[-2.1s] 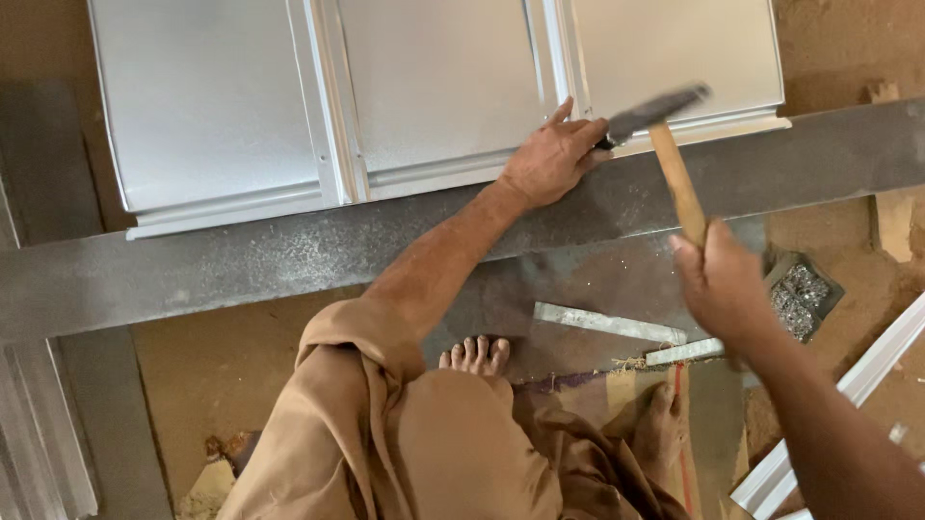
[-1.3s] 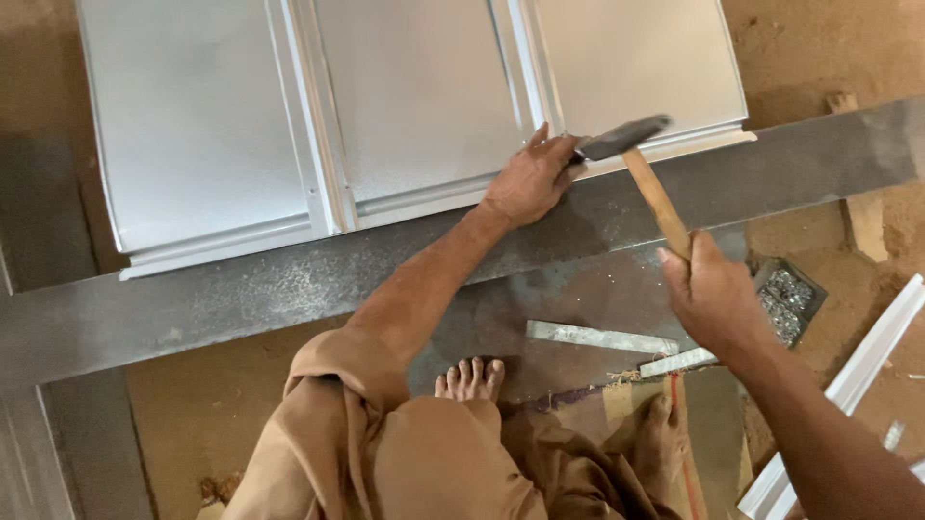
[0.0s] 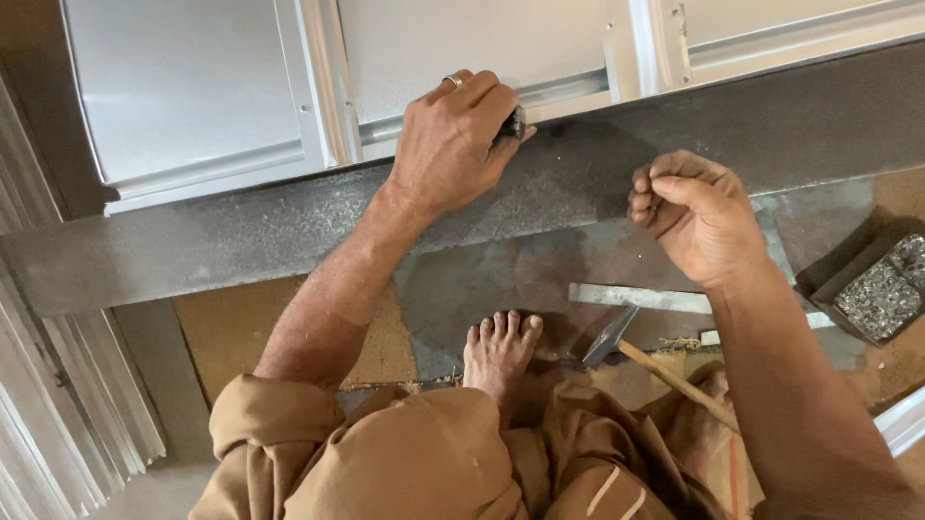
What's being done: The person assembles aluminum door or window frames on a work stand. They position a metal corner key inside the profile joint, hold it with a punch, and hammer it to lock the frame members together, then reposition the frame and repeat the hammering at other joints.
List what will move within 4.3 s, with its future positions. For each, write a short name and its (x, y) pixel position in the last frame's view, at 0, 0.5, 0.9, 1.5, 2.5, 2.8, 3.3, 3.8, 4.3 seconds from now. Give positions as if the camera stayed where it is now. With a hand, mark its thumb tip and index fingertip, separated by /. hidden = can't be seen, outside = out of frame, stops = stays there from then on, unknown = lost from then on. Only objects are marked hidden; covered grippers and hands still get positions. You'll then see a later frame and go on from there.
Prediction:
wooden-handled hammer: (658, 370) (658, 370) (658, 370) (653, 347) (844, 218) outside outside outside (646, 356)
dark steel punch: (510, 126) (508, 125) (508, 127) (573, 43) (614, 65) (621, 79) (612, 82) (438, 158) (649, 118)
ribbed aluminum panel with frame: (470, 65) (467, 62) (470, 64) (444, 19) (444, 19) (444, 19) (444, 19) outside outside
left hand: (526, 134)/(502, 115) (525, 134)/(499, 119) (521, 138)/(498, 120) (603, 60)/(596, 44) (611, 88)/(607, 62) (611, 105)/(612, 77) (607, 108)/(603, 82) (465, 149)/(441, 137) (634, 116)/(641, 103)
right hand: (660, 181)/(659, 176) (601, 119)/(614, 110) (615, 134)/(643, 116) (690, 378)/(705, 368) outside (807, 181)/(815, 205) (831, 186)/(821, 223) outside (680, 338)/(706, 349)

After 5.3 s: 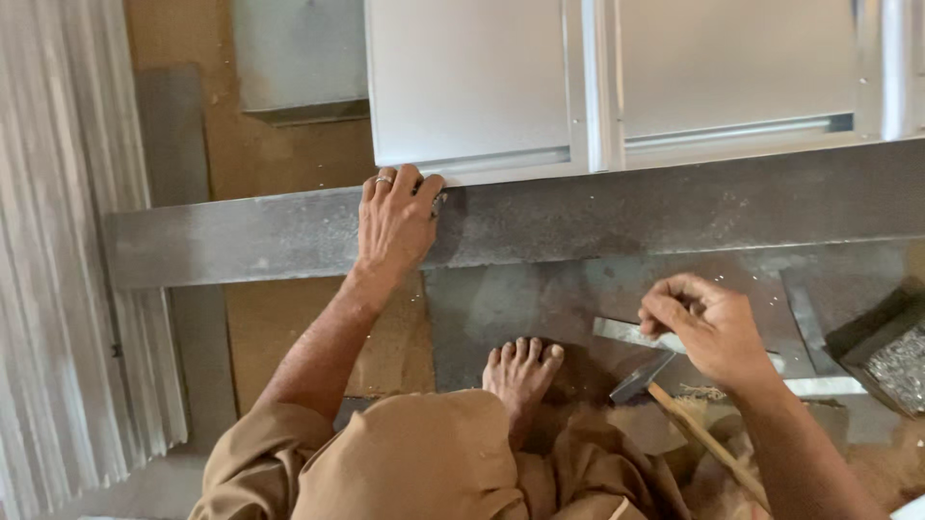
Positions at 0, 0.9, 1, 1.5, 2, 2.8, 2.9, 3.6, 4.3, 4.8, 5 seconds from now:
wooden-handled hammer: (682, 419) (682, 419) (682, 419) (672, 407) outside (841, 231) (827, 243) (672, 416) stops
dark steel punch: (438, 202) (442, 185) (443, 186) (471, 119) (639, 137) (636, 129) (640, 135) (493, 186) (463, 167) (467, 175) (466, 178)
ribbed aluminum panel with frame: (701, 79) (670, 94) (672, 92) (679, 63) (679, 63) (679, 63) (679, 63) (695, 83) (612, 109) (639, 103) (654, 90)
left hand: (427, 212)/(438, 182) (433, 192)/(441, 175) (434, 192)/(441, 175) (504, 130)/(499, 125) (636, 156)/(642, 133) (632, 152)/(631, 134) (633, 152)/(632, 133) (494, 192)/(487, 174) (465, 184)/(454, 156) (473, 186)/(458, 164) (475, 185)/(459, 170)
right hand: (651, 300)/(645, 301) (619, 183)/(646, 166) (626, 188)/(652, 171) (691, 440)/(702, 422) (859, 298)/(882, 289) (878, 232)/(880, 231) (803, 228)/(815, 235) (693, 332)/(679, 327) (588, 176)/(595, 169) (606, 217)/(621, 209) (657, 361)/(678, 363)

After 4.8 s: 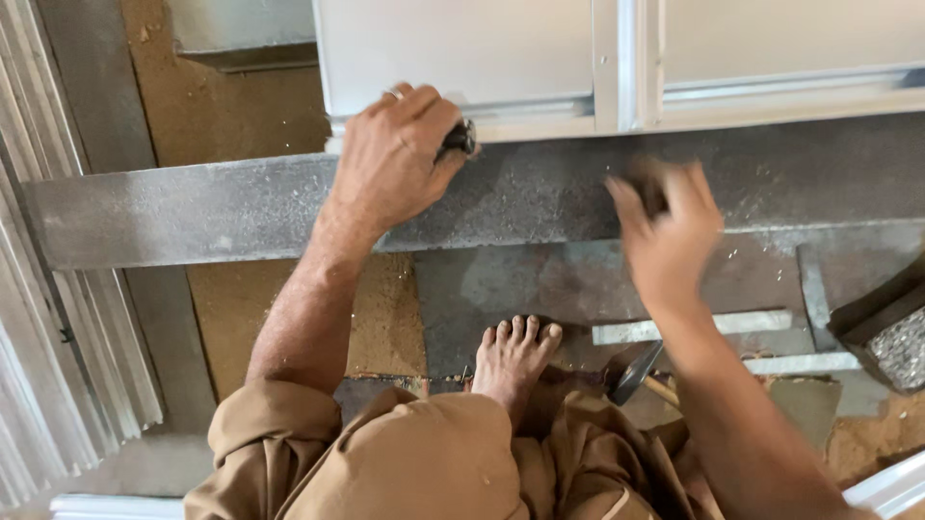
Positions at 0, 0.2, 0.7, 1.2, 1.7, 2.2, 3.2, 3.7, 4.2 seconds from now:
wooden-handled hammer: (659, 389) (659, 389) (693, 308) (711, 157) outside (652, 372) (703, 453) stops
dark steel punch: (461, 137) (460, 141) (600, 91) (612, 111) (605, 88) (654, 94) (557, 291) (584, 376) (594, 394)
ribbed aluminum panel with frame: (694, 61) (712, 43) outside outside outside outside (543, 187) (526, 315) (507, 321)
left hand: (468, 151)/(451, 124) (470, 150)/(452, 131) (605, 116)/(598, 87) (613, 133)/(599, 107) (608, 117)/(591, 97) (666, 104)/(644, 90) (566, 327)/(563, 271) (562, 358)/(627, 337) (577, 367)/(626, 345)
right hand: (620, 191)/(638, 182) (656, 338)/(676, 338) (734, 347)/(769, 364) (727, 221)/(768, 246) (924, 238)/(869, 229) (678, 392)/(696, 397) (607, 378)/(606, 375) (650, 280)/(670, 260) (676, 355)/(703, 350)

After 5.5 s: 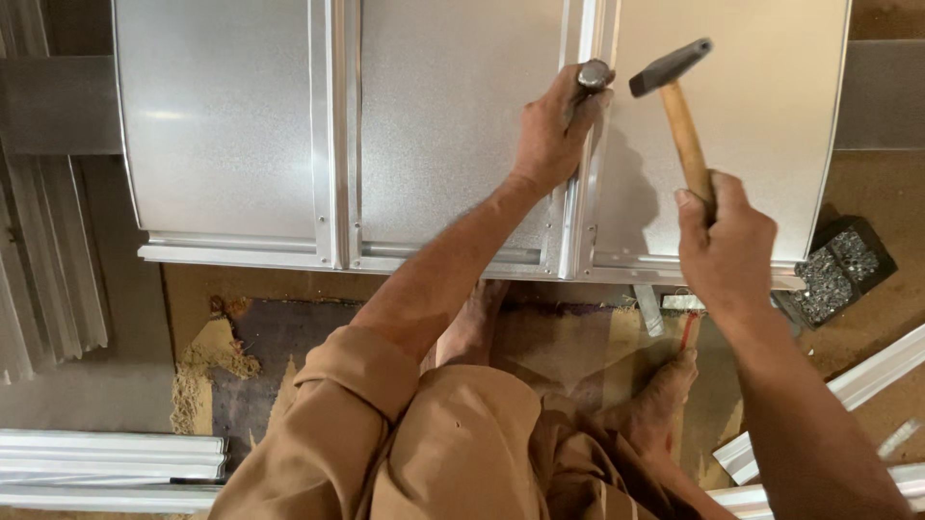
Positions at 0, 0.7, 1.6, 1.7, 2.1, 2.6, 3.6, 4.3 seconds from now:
wooden-handled hammer: (685, 137) (784, 295) (670, 293) (623, 351) (614, 377) (614, 377) (611, 362) (617, 160)
dark steel punch: (590, 79) (587, 90) (567, 67) (573, 102) (477, 268) (479, 245) (479, 279) (480, 277)
ribbed aluminum panel with frame: (470, 127) (470, 127) (470, 127) (470, 127) (470, 152) (450, 152) (472, 151) (474, 138)
left hand: (600, 93)/(598, 75) (593, 98)/(589, 85) (581, 70)/(579, 64) (594, 115)/(579, 106) (477, 263)/(496, 235) (462, 231)/(497, 214) (470, 260)/(497, 239) (479, 278)/(492, 245)
right hand: (687, 192)/(697, 185) (887, 232)/(839, 208) (682, 331)/(709, 340) (657, 372)/(682, 383) (629, 339)/(613, 323) (571, 250)/(567, 247) (618, 380)/(645, 382) (641, 215)/(656, 220)

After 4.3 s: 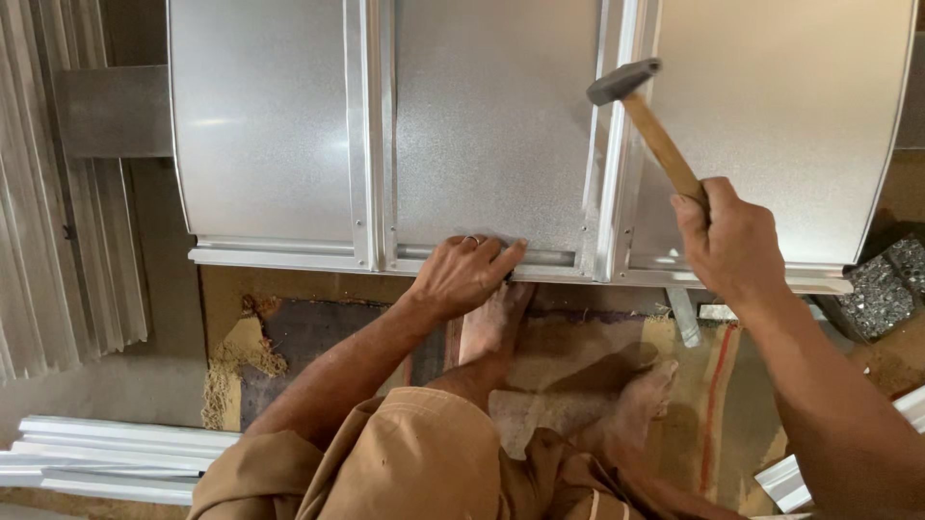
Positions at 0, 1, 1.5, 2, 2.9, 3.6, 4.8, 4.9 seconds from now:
wooden-handled hammer: (658, 142) (745, 90) (640, 242) (647, 371) (647, 371) (648, 362) (615, 128) (649, 98)
dark steel punch: (507, 272) (583, 54) (511, 67) (431, 157) (519, 146) (513, 279) (556, 103) (532, 76)
ribbed aluminum panel with frame: (503, 127) (503, 112) (503, 112) (573, 97) (544, 81) (624, 131) (642, 117) (642, 117)
left hand: (506, 272)/(520, 238) (588, 62)/(585, 56) (526, 47)/(517, 74) (465, 156)/(433, 105) (490, 133)/(507, 101) (496, 263)/(499, 259) (565, 99)/(559, 78) (540, 84)/(540, 67)
right hand: (682, 205)/(698, 211) (757, 198)/(754, 223) (671, 304)/(686, 317) (697, 365)/(687, 347) (578, 133)/(580, 110) (680, 403)/(698, 393) (672, 183)/(690, 184) (696, 184)/(710, 191)

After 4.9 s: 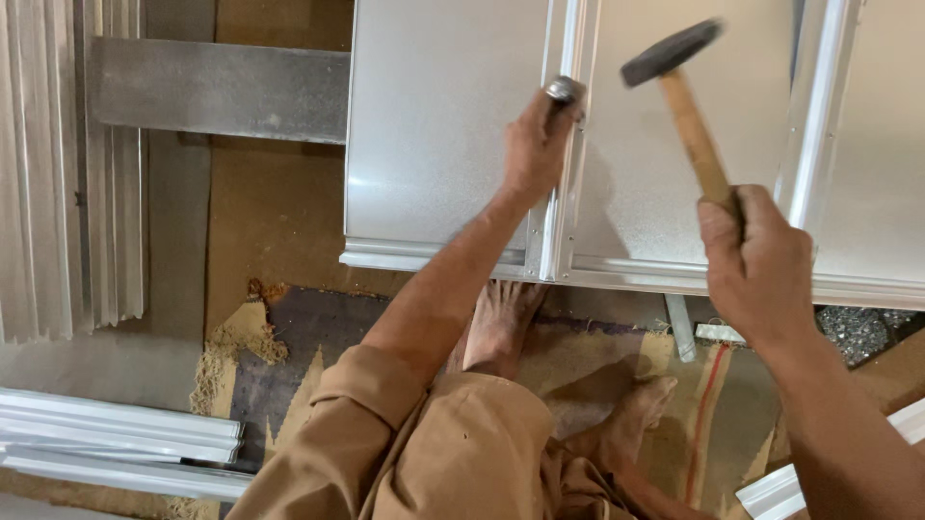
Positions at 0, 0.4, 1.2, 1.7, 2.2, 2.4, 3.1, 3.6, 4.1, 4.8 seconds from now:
wooden-handled hammer: (691, 127) (632, 183) (593, 371) (593, 371) (593, 371) (593, 371) (622, 386) (578, 169) (656, 256) (586, 213)
dark steel punch: (561, 98) (531, 85) (539, 272) (623, 155) (622, 168) (628, 169) (530, 289) (489, 213) (547, 116) (488, 80)
ribbed aluminum panel with frame: (676, 142) (676, 142) (649, 160) (495, 109) (433, 100) (425, 103) (620, 170) (605, 168) stops
left hand: (568, 106)/(569, 91) (530, 80)/(538, 76) (507, 259)/(515, 255) (557, 142)/(567, 120) (546, 113)/(572, 118) (552, 107)/(591, 105) (512, 277)/(511, 275) (511, 200)/(504, 218) (555, 132)/(554, 113) (493, 76)/(496, 71)
right hand: (714, 210)/(724, 218) (665, 239)/(677, 250) (629, 369)/(611, 370) (583, 150)/(565, 142) (573, 95)/(549, 100) (543, 119)/(538, 115) (666, 418)/(683, 406) (621, 213)/(636, 213) (737, 190)/(703, 218) (626, 271)/(646, 286)

